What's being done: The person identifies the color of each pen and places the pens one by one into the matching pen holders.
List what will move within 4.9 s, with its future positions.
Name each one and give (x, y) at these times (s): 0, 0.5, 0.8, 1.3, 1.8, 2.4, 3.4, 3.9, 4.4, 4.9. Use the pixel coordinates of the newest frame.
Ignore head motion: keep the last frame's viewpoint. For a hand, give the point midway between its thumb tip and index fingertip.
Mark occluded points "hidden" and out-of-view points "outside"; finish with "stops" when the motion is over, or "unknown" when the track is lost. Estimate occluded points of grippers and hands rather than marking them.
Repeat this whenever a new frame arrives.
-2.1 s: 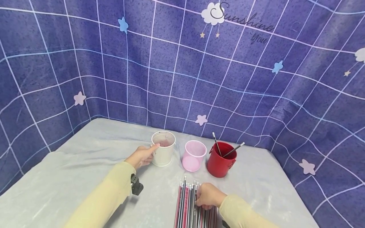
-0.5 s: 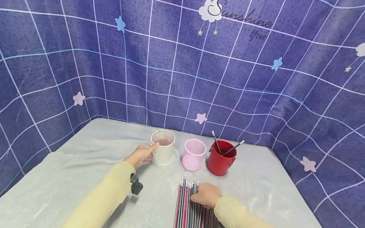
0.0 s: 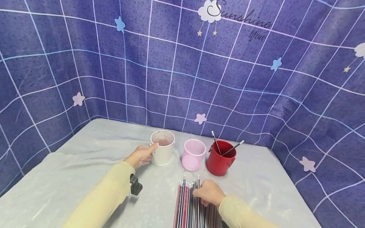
black pencil with white tip: (199, 204) (206, 197) (206, 192) (209, 173) (215, 153) (232, 139) (238, 144) (235, 147) (231, 150) (230, 150)
right hand: (194, 195) (196, 187) (196, 179) (201, 162) (212, 143) (231, 133) (239, 136) (235, 141) (230, 148) (226, 149)

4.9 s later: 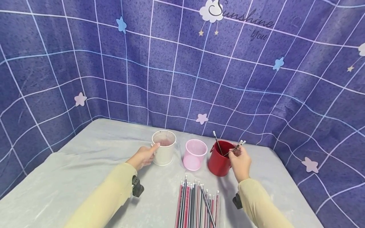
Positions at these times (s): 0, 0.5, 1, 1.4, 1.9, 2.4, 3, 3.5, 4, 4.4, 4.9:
right hand: (228, 149) (228, 148) (238, 146) (245, 148) (223, 161) (194, 195) (193, 207) (193, 204) (190, 203) stops

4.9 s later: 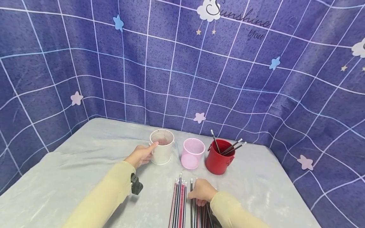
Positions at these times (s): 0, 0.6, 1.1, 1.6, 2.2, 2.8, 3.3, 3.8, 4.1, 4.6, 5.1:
black pencil with white tip: (191, 205) (193, 195) (198, 183) (204, 160) (215, 140) (231, 127) (232, 131) (235, 132) (233, 137) (231, 143) (227, 145)
right hand: (189, 199) (190, 183) (195, 170) (204, 152) (215, 135) (231, 123) (230, 124) (233, 127) (231, 132) (227, 142) (223, 146)

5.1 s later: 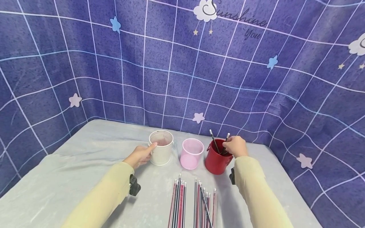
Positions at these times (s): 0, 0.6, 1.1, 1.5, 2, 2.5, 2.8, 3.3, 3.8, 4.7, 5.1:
black pencil with white tip: (225, 144) (219, 142) (214, 141) stops
right hand: (222, 146) (220, 144) (218, 145) (203, 156) (185, 184) (179, 196) (177, 201) (174, 203) stops

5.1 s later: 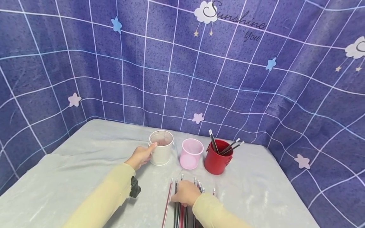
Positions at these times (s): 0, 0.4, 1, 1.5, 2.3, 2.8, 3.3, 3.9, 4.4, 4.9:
black pencil with white tip: (175, 205) (180, 203) (184, 195) (190, 185) (199, 166) (212, 137) (230, 120) (231, 129) (230, 136) (229, 140)
right hand: (173, 202) (175, 195) (179, 187) (184, 174) (191, 156) (207, 133) (229, 119) (229, 125) (229, 133) (226, 140)

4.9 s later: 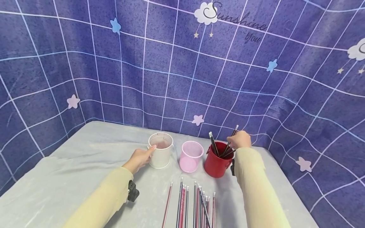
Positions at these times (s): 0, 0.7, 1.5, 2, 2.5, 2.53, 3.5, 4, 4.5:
right hand: (226, 142) (222, 149) (224, 140) (222, 141) (206, 170) (206, 172) (208, 206) (205, 209) (202, 208)

